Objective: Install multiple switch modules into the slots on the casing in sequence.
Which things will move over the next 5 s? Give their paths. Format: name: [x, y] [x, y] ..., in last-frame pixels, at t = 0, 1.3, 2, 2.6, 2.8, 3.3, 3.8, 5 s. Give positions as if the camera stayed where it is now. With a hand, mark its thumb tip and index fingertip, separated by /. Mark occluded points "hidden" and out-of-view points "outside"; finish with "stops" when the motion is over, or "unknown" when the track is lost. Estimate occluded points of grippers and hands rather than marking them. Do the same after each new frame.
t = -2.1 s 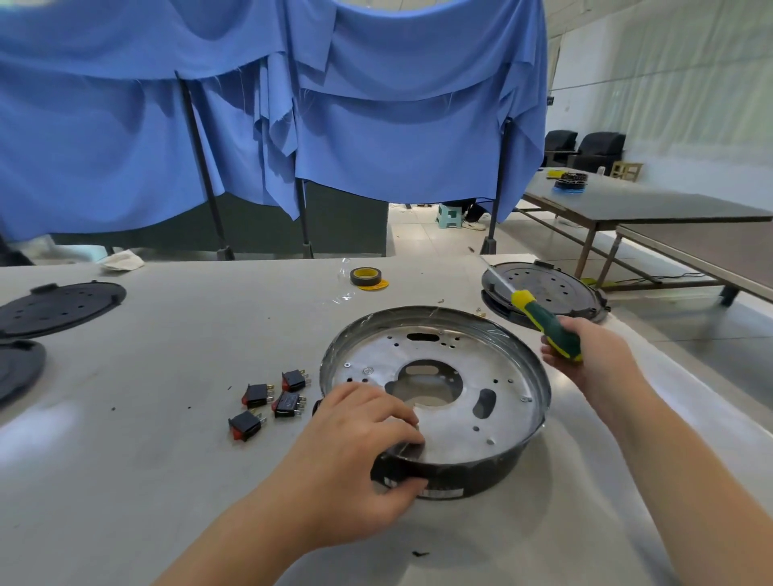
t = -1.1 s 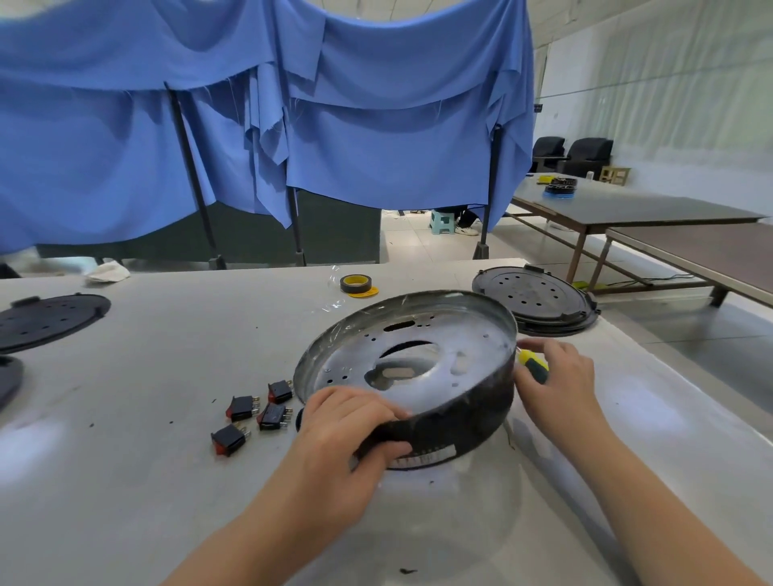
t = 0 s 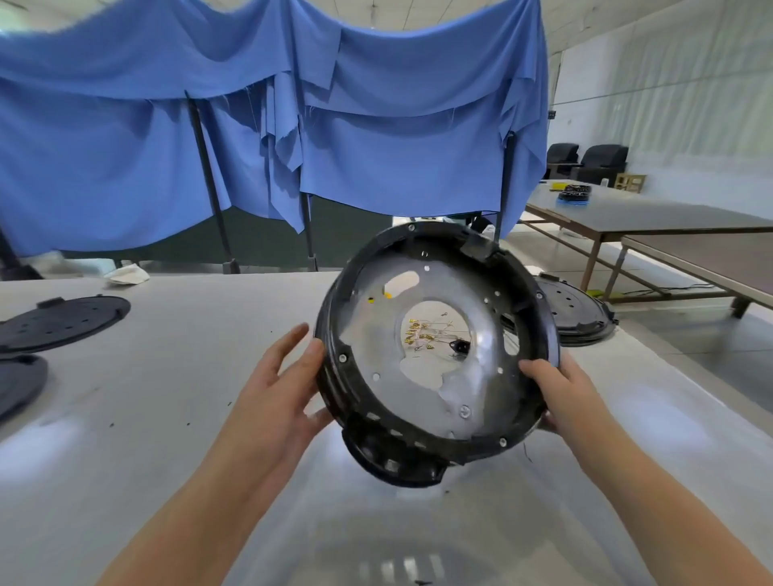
round black casing with metal plate: [436, 348] [416, 407] [421, 430] stops
black and red rocker switch: [288, 421] [288, 421] [288, 421] [288, 421] [285, 421] [296, 417] [385, 466] [420, 482]
left hand: [320, 345]/[330, 328] [328, 372]/[326, 412] [328, 380]/[305, 437] [293, 406]/[301, 391] [297, 401]/[291, 393] [304, 416]/[308, 400] [406, 475]/[402, 446] [454, 506]/[416, 464]
right hand: [518, 363]/[512, 355] [484, 391]/[485, 391] [493, 387]/[488, 393] [430, 442]/[430, 434] [426, 460]/[442, 453] [421, 454]/[435, 451] [428, 444]/[436, 457] [432, 444]/[434, 453]

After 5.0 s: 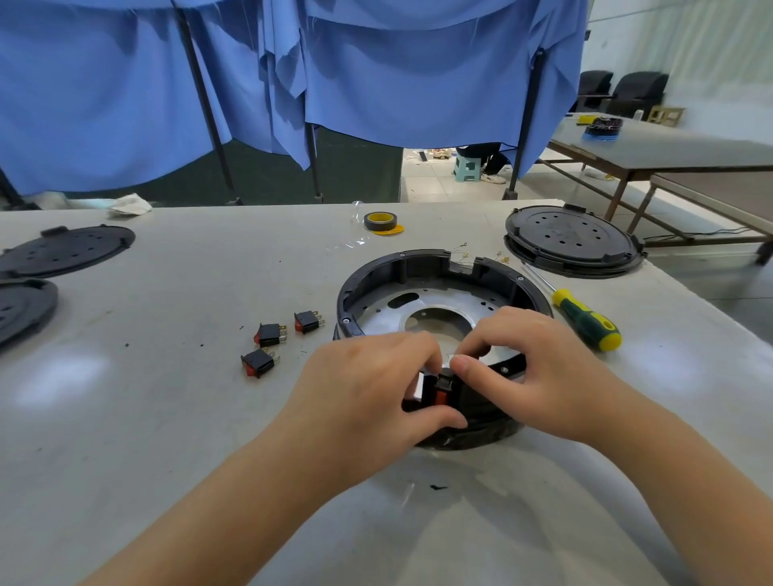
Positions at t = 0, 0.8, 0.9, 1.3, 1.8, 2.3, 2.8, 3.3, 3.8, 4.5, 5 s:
black and red rocker switch: [257, 362] [257, 362] [257, 362] [257, 362] [257, 362] [257, 362] [262, 358] [267, 354] [318, 310] [404, 383] [415, 382]
left hand: [474, 418]/[435, 378] [439, 376]/[439, 363] [438, 373]/[438, 364] [429, 403]/[431, 372] [431, 402]/[427, 375] [434, 384]/[433, 367] [315, 295]/[321, 295] [263, 352]/[249, 359] [333, 319]/[326, 313] [422, 399]/[396, 376] [447, 411]/[405, 382]
right hand: [453, 359]/[453, 370] [452, 384]/[473, 387] [450, 384]/[473, 387] [449, 415]/[477, 394] [454, 406]/[480, 394] [454, 385]/[479, 390] [452, 385]/[476, 387] [453, 383]/[473, 385] [453, 382]/[469, 383] [453, 378]/[465, 374] [452, 374]/[465, 375]

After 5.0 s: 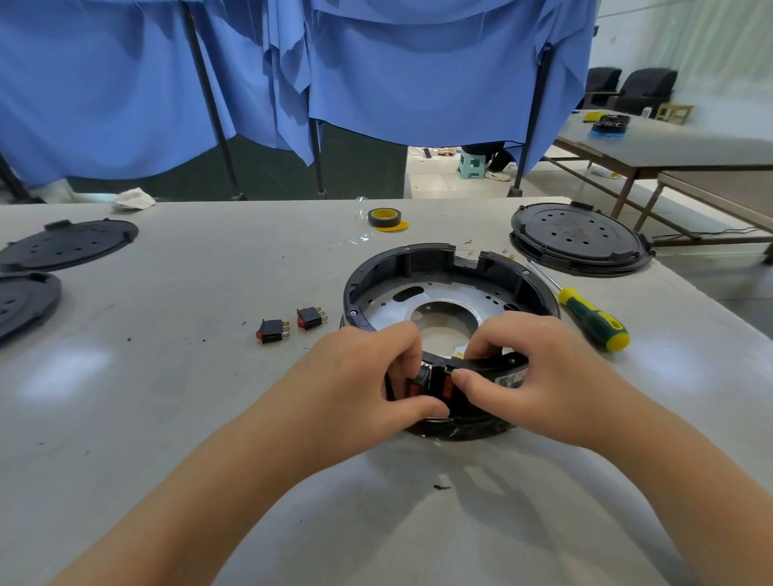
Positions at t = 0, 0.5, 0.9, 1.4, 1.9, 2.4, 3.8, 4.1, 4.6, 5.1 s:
black and red rocker switch: [420, 381] [419, 377] [419, 370] [419, 371] [419, 381] [419, 378] [420, 379] [432, 375] [442, 372] [443, 373]
left hand: [452, 410]/[409, 380] [455, 407]/[405, 369] [457, 408]/[409, 357] [455, 415]/[417, 358] [409, 374]/[423, 341] [411, 365]/[421, 341] [422, 359]/[422, 343] [432, 357]/[427, 340] [298, 294]/[284, 275] [285, 316]/[280, 313]
right hand: [457, 373]/[470, 373] [451, 375]/[468, 361] [436, 374]/[459, 354] [431, 377]/[454, 362] [436, 375]/[448, 364] [431, 371]/[449, 362] [433, 368]/[438, 339] [443, 365]/[446, 341] [447, 361]/[453, 347] [446, 362]/[453, 348]

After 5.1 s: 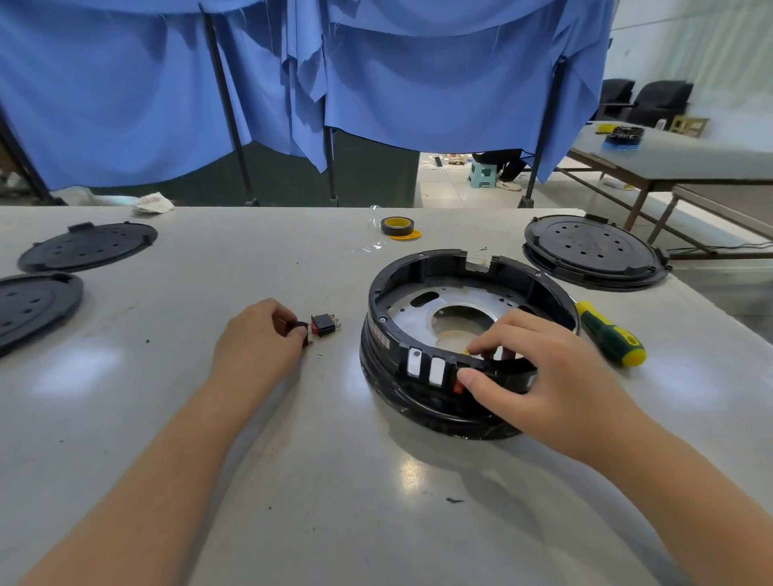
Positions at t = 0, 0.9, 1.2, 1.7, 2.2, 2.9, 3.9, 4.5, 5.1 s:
black and red rocker switch: [297, 330] [427, 363] [432, 377] [439, 370] [436, 370] [436, 377] [443, 377] stops
left hand: [299, 322]/[295, 320] [435, 387]/[417, 370] [436, 396]/[421, 380] [453, 384]/[429, 352] [449, 381]/[436, 346] [425, 361]/[436, 338] [432, 369]/[442, 342] [429, 379]/[437, 346] [440, 361]/[442, 339]
right hand: [461, 374]/[468, 360] [467, 372]/[468, 359] [467, 372]/[468, 359] [462, 372]/[461, 347] [452, 372]/[454, 355] [451, 371]/[468, 361] [458, 376]/[483, 365] [453, 389]/[468, 358] [455, 363]/[468, 350]

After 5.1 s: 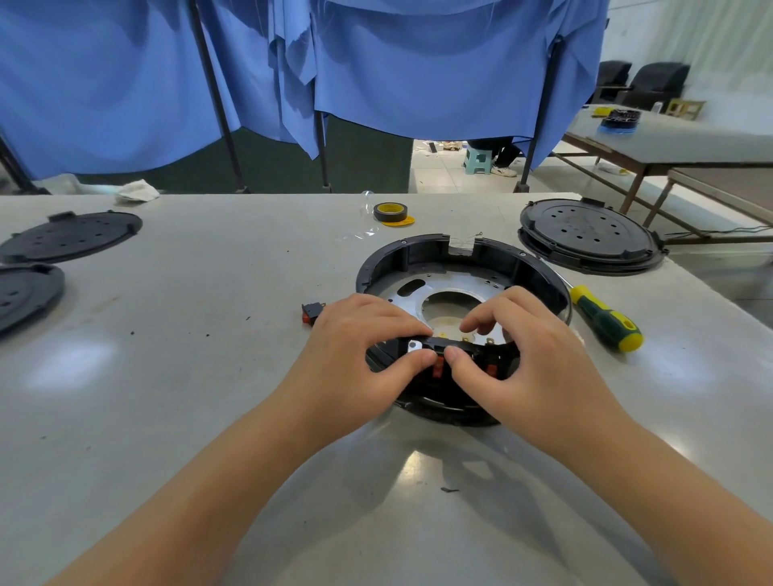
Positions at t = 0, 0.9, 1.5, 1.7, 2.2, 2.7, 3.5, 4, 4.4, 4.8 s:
black and red rocker switch: [312, 313] [323, 314] [391, 325] [411, 352] [414, 364] [422, 362] [419, 355] stops
left hand: [433, 349]/[436, 326] [326, 329]/[331, 297] [405, 346]/[413, 314] [422, 372]/[412, 331] [431, 384]/[416, 353] [437, 385]/[420, 357] [438, 373]/[420, 323] [409, 338]/[423, 319] [403, 346]/[422, 316] [404, 358]/[419, 323]
right hand: [449, 351]/[463, 338] [458, 348]/[467, 346] [456, 346]/[467, 344] [459, 347]/[467, 342] [460, 347]/[469, 344] [458, 347]/[465, 345] [433, 352]/[453, 345] [432, 350]/[458, 350] [433, 350]/[456, 346] [427, 365]/[444, 337]

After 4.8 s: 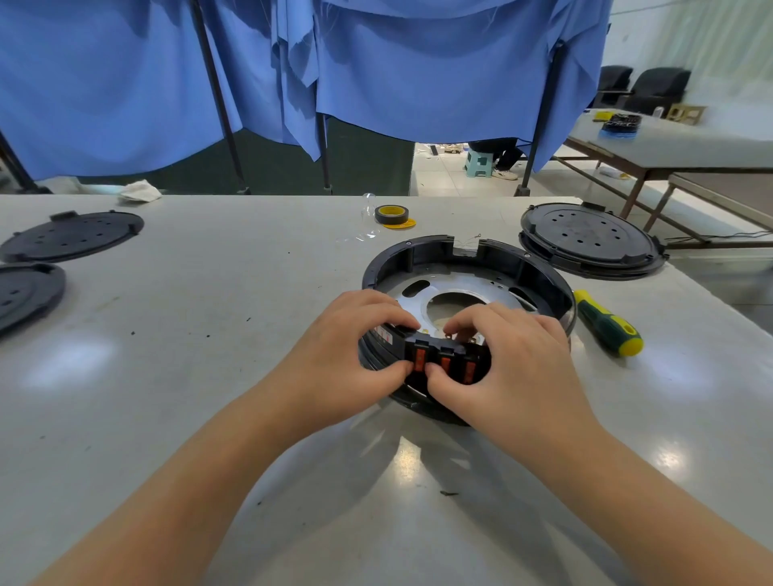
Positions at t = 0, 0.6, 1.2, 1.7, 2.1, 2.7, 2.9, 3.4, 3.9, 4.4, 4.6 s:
round black casing with metal plate: [465, 325] [460, 325] [427, 324] [406, 325] [400, 335] [397, 348] stops
black and red rocker switch: [469, 369] [466, 372] [392, 357] hidden hidden hidden hidden hidden hidden hidden hidden
black and red rocker switch: [446, 361] [440, 367] [375, 356] hidden hidden hidden hidden hidden hidden hidden hidden
black and red rocker switch: [419, 358] [416, 360] [359, 349] [304, 317] hidden hidden hidden hidden hidden hidden hidden
black power socket: hidden hidden hidden [500, 270] [500, 270] [500, 270] [500, 270] [500, 270] [518, 277] [529, 256] [544, 245]
left hand: [404, 361]/[419, 326] [409, 342]/[418, 328] [429, 355]/[411, 319] [411, 353]/[403, 367] [421, 334]/[380, 367] [478, 396]/[417, 395] [479, 391]/[416, 393] [476, 389]/[411, 393] [475, 388]/[412, 392] [477, 392]/[411, 395] [476, 397]/[411, 400]
right hand: [427, 368]/[444, 340] [465, 333]/[459, 324] [483, 371]/[484, 345] [481, 362]/[477, 304] [427, 404]/[458, 366] [475, 341]/[473, 336] [522, 287]/[518, 286] [506, 280]/[500, 259] [500, 287]/[514, 273] [528, 287]/[505, 253] [546, 285]/[520, 257]

